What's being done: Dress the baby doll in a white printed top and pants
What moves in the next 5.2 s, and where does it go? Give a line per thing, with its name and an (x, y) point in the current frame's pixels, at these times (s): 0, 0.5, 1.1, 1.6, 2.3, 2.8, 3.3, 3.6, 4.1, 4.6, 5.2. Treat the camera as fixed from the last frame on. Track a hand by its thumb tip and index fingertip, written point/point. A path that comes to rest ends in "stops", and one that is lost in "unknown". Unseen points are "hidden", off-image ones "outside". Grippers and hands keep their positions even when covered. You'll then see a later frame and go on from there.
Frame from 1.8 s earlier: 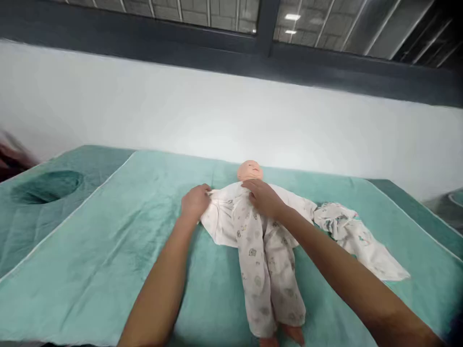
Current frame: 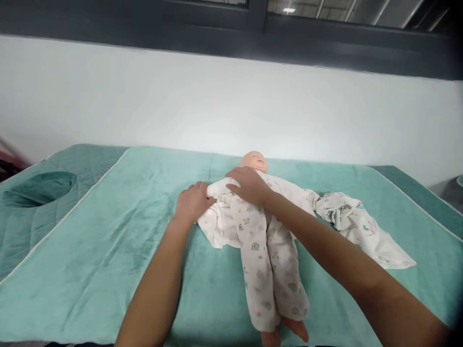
baby doll: (259, 200) (256, 197) (257, 196) (250, 194) (246, 194) (254, 203) stops
cream printed baby top: (222, 222) (221, 223) (289, 206) (288, 205) (283, 201) (287, 203) (292, 209) stops
cream pants with green print: (269, 256) (269, 256) (269, 256) (269, 256) (269, 256) (269, 256) (261, 248) (260, 254) (261, 256) (263, 261) (260, 263)
left hand: (210, 196)/(208, 193) (214, 200)/(218, 187) (277, 189)/(274, 177) (279, 186)/(279, 184) (270, 175)/(270, 169) (254, 191)/(246, 183) (236, 221)/(233, 190) (236, 220)/(230, 203) (236, 222)/(231, 209) (239, 231)/(231, 219) (247, 255)/(241, 251)
right hand: (230, 184)/(228, 178) (290, 191)/(288, 186) (298, 184)/(294, 185) (300, 184)/(297, 184) (306, 182)/(303, 184) (296, 191)/(294, 181) (273, 211)/(270, 185) (269, 210)/(272, 199) (275, 206)/(276, 209) (274, 221)/(282, 219) (279, 238)/(282, 234)

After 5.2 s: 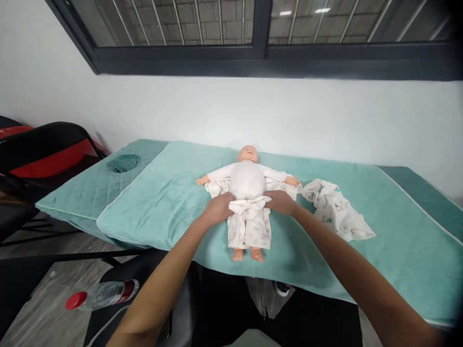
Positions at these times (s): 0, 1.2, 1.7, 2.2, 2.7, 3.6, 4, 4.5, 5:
baby doll: (248, 184) (248, 184) (248, 184) (248, 184) (248, 184) (248, 184) (246, 180) (210, 157) (185, 163)
cream pants with green print: (249, 222) (251, 239) (247, 232) (249, 272) (253, 232) (206, 218) stops
left hand: (237, 208)/(233, 206) (244, 262)/(249, 233) (239, 244)/(239, 220) (235, 282)/(245, 252) (242, 186)/(246, 175) (202, 199)/(195, 189) (237, 190)/(237, 191) (196, 159)/(205, 167) (172, 167)/(178, 176)
right hand: (262, 203)/(266, 202) (254, 259)/(259, 235) (249, 256)/(250, 221) (275, 283)/(267, 258) (288, 209)/(291, 200) (259, 164)/(262, 163) (252, 159)/(258, 163) (217, 137)/(221, 142) (193, 147)/(198, 147)

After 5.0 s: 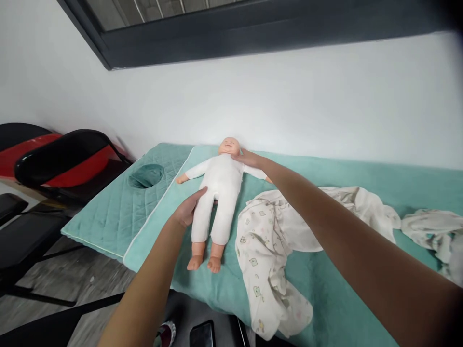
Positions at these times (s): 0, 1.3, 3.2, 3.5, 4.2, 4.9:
cream printed baby top: (307, 224) (399, 289) outside stops
cream pants with green print: (266, 275) (320, 294) outside stops
white top with teal print: (452, 253) (452, 253) (452, 253) outside outside hidden
white pants with teal print: (425, 227) (425, 227) (425, 227) (443, 230) outside outside
left hand: (208, 186)/(214, 196) (327, 213)/(325, 201) unknown
right hand: (231, 156)/(234, 154) (328, 275)/(302, 235) (461, 286)/(439, 271) outside outside unknown

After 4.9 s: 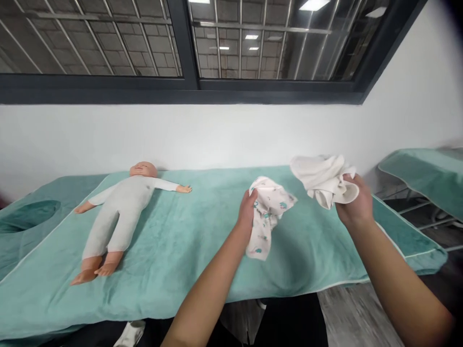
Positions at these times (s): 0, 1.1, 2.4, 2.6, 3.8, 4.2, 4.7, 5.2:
white top with teal print: (326, 178) (221, 259) (174, 268) (184, 257) (166, 260) (148, 270) (184, 283) (193, 248)
white pants with teal print: (267, 210) (283, 228) stops
left hand: (258, 192)/(258, 191) (215, 253)/(213, 251) (209, 210)/(219, 208) (186, 214)/(194, 205) (160, 235)/(169, 230) (129, 243)/(136, 238) (134, 241)/(144, 232) (167, 249)/(161, 258)
right hand: (340, 178)/(337, 178) (243, 234)/(240, 234) (205, 226)/(210, 218) (214, 213)/(220, 215) (223, 234)/(207, 230) (236, 232)/(243, 238) (254, 237)/(246, 230) (267, 225)/(265, 226)

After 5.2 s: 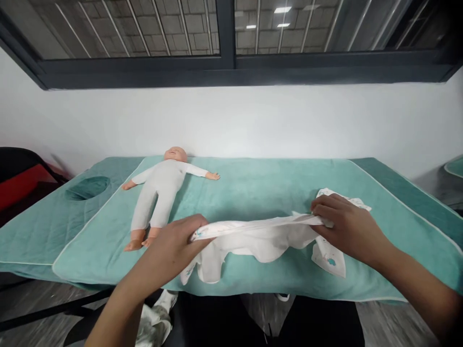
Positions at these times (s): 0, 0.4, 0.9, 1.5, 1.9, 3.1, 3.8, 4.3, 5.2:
white top with teal print: (253, 238) (254, 222) (247, 200) (244, 196) (242, 195) (249, 197) stops
left hand: (213, 233)/(206, 240) (223, 188)/(217, 189) (225, 177)/(221, 175) (265, 203)/(267, 192) (267, 213)/(268, 197) (282, 207)/(284, 205) (265, 194)/(267, 190) (270, 202)/(270, 194) (203, 197)/(198, 193)
right hand: (316, 222)/(312, 223) (285, 190)/(291, 191) (265, 176)/(268, 177) (262, 172)/(262, 172) (263, 170)/(264, 170) (292, 172)/(292, 171) (289, 173)/(291, 177) (301, 176)/(296, 169) (300, 174)/(299, 173)

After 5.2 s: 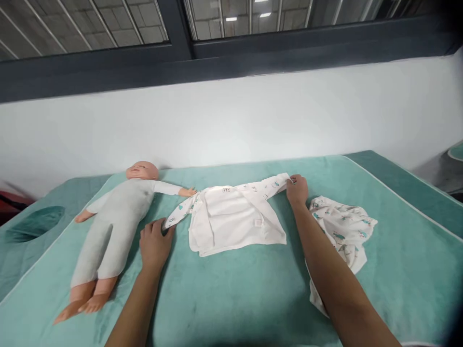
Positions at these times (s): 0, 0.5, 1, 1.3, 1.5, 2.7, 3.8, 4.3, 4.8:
baby doll: (124, 205) (124, 205) (124, 205) (124, 205) (124, 205) (124, 205) (125, 209) (154, 196) (235, 213)
white top with teal print: (233, 219) (230, 220) (229, 219) (229, 219) (229, 219) (233, 214) (256, 220) stops
left hand: (173, 225)/(168, 219) (152, 220)/(152, 206) (175, 212)/(178, 206) (171, 214)/(173, 212) (171, 216)/(173, 215) (170, 213)/(169, 209) (103, 213)/(121, 217) (129, 206)/(150, 200) (219, 226)/(222, 218)
right hand: (289, 181)/(289, 179) (249, 199)/(246, 189) (245, 208)/(247, 195) (204, 271)/(204, 242) (202, 254)/(198, 246) (197, 209)/(196, 197) (135, 180)/(147, 184) unknown

